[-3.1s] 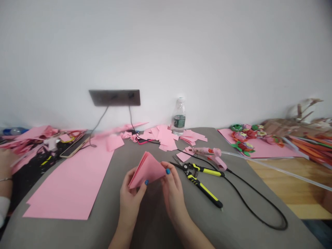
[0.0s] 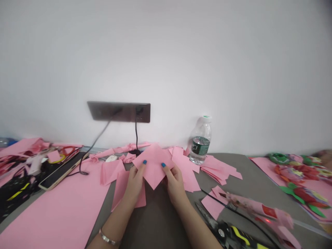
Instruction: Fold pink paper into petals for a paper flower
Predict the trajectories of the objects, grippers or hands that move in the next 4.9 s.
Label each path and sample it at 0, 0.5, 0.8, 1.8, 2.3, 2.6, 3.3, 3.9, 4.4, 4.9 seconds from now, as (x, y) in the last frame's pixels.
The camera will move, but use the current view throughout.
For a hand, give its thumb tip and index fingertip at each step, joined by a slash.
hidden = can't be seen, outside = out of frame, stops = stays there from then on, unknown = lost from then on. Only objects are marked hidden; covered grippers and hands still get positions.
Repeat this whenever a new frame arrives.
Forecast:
pink paper square: (154, 165) (157, 165) (159, 164) (155, 166) (154, 168) (155, 170) (155, 171) (154, 171) (152, 174) (149, 176)
right hand: (162, 163)/(160, 167) (178, 157)/(164, 156) (165, 161)/(165, 165) (160, 163)/(165, 172) (159, 163)/(164, 174) (160, 164)/(165, 176) (161, 164)/(164, 176) (159, 164)/(166, 178) (158, 168)/(165, 179) (154, 170)/(162, 181)

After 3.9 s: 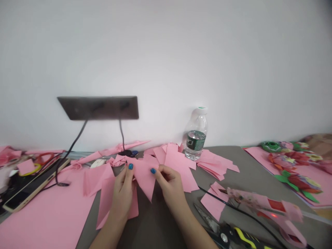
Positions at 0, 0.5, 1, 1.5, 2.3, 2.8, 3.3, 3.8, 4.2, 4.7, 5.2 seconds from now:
pink paper square: (145, 176) (143, 179) (139, 182) (141, 182) (144, 179) (144, 177) (147, 170) (147, 170) (148, 169) (158, 165) (161, 162)
left hand: (137, 164)/(137, 174) (128, 162)/(135, 163) (124, 163)/(127, 154) (115, 160)/(119, 153) (132, 161)/(134, 158) (146, 169)/(140, 166) (160, 182)/(157, 183) (158, 178)/(157, 180) (160, 180)/(157, 182) (164, 189)/(153, 191) (149, 169)/(149, 184)
right hand: (150, 167)/(160, 181) (149, 171)/(159, 183) (146, 174)/(155, 186) (148, 172)/(158, 184) (151, 169)/(155, 178) (152, 169)/(155, 176) (157, 164)/(161, 176) (158, 163)/(161, 176) (160, 163)/(162, 175) (168, 160)/(169, 171) (171, 159)/(171, 172)

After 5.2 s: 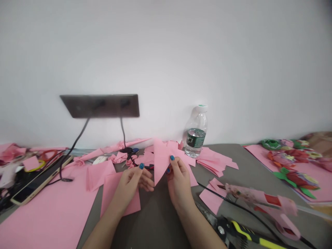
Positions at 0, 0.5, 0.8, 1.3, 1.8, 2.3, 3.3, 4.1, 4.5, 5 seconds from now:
pink paper square: (161, 159) (149, 168) (154, 164) (143, 169) (144, 182) (150, 192) (148, 186) (152, 185) (145, 186) (151, 177)
left hand: (149, 165)/(149, 180) (148, 165)/(140, 184) (157, 172)/(150, 188) (149, 167)/(146, 178) (146, 172)/(145, 179) (146, 181)/(147, 184) (133, 167)/(127, 190) (147, 171)/(151, 177) (154, 176)/(155, 175) (147, 166)/(138, 187)
right hand: (171, 156)/(171, 168) (160, 159)/(163, 173) (164, 158)/(165, 171) (155, 163)/(159, 175) (155, 167)/(158, 179) (159, 172)/(158, 185) (159, 169)/(162, 181) (160, 166)/(164, 179) (156, 168)/(159, 180) (163, 163)/(164, 175)

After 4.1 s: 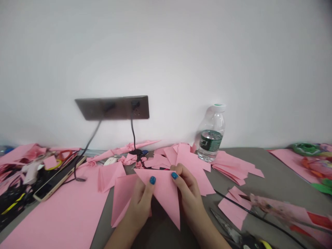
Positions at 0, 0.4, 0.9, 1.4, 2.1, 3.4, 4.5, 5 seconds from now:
pink paper square: (164, 190) (157, 191) (163, 182) (172, 176) (148, 162) (158, 176) (172, 167) (173, 168)
left hand: (159, 175)/(163, 181) (167, 181)/(167, 180) (159, 169)/(149, 191) (158, 169)/(150, 191) (150, 165)/(147, 183) (163, 182)/(162, 188) (166, 179)/(166, 208) (173, 186)/(172, 211)
right hand: (173, 171)/(177, 185) (169, 172)/(172, 185) (176, 167)/(177, 180) (183, 163)/(187, 178) (154, 182)/(154, 184) (182, 167)/(186, 186) (181, 168)/(188, 187) (182, 165)/(184, 184)

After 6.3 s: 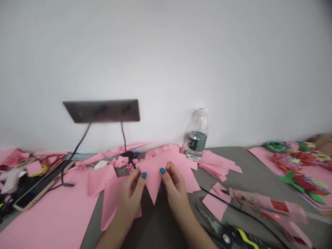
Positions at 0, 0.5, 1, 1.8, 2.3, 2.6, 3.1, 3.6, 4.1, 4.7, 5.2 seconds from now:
pink paper square: (155, 174) (153, 171) (151, 166) (150, 171) (150, 178) (148, 176) (155, 174) (155, 176) (153, 173) (154, 178) (152, 187)
left hand: (146, 173)/(147, 181) (140, 171)/(141, 170) (140, 169)/(140, 168) (147, 172)/(142, 184) (146, 169)/(141, 178) (128, 162)/(133, 161) (153, 181)/(152, 166) (138, 179)/(147, 171) (135, 179)/(147, 169) (149, 174)/(149, 181) (145, 171)/(143, 177)
right hand: (161, 166)/(166, 178) (155, 171)/(157, 175) (158, 168)/(166, 172) (145, 182)/(153, 158) (153, 175)/(153, 158) (156, 168)/(154, 168) (159, 166)/(159, 170) (163, 168)/(164, 166) (158, 167)/(159, 155) (158, 166)/(157, 163) (153, 170)/(156, 178)

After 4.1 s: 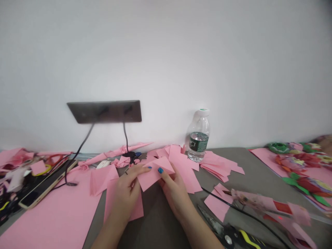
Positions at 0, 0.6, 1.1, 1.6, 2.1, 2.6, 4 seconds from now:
pink paper square: (155, 174) (156, 178) (154, 187) (153, 195) (153, 197) (154, 197) (152, 200)
left hand: (137, 179)/(149, 170) (151, 174)/(151, 181) (147, 171)/(145, 177) (145, 172)/(146, 178) (144, 172)/(144, 181) (144, 172)/(145, 181) (142, 173)/(143, 186)
right hand: (160, 167)/(161, 155) (160, 167)/(159, 164) (155, 170)/(158, 179) (156, 172)/(158, 180) (157, 172)/(160, 183) (157, 171)/(160, 183) (157, 173)/(162, 186)

